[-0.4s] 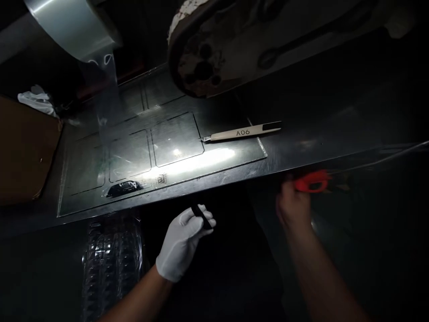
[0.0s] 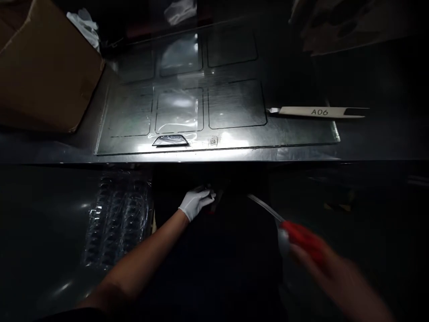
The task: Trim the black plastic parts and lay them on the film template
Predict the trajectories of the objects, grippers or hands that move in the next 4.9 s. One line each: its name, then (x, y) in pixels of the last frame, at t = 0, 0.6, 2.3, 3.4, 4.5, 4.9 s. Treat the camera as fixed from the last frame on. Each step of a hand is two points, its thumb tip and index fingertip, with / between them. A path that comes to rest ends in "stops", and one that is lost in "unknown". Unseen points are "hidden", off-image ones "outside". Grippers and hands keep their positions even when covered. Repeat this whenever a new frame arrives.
black plastic part: (210, 191) (211, 194) (186, 204) (190, 173) (169, 127) (172, 126)
red air blow gun: (316, 204) (261, 229) (361, 183) stops
left hand: (211, 189)/(209, 187) (210, 194)/(210, 193) (180, 209)/(190, 187) (157, 187)/(168, 169) (148, 156)/(158, 141) (124, 151)/(115, 132)

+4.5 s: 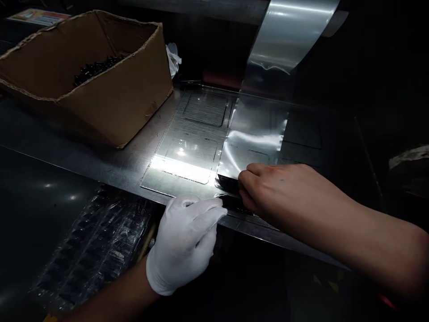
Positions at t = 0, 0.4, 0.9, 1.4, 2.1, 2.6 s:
trimming knife marked A06: hidden hidden (388, 224) (229, 189) (341, 222) (341, 206)
left hand: (209, 218)/(232, 212) (191, 211)/(209, 205) (204, 174)/(210, 164) (214, 185)/(210, 185) (218, 192)/(223, 185) (224, 217)/(240, 221)
right hand: (245, 187)/(253, 195) (286, 200)/(285, 199) (397, 234)/(378, 215) (246, 195)/(236, 186) (369, 236)/(347, 212) (359, 220)/(345, 197)

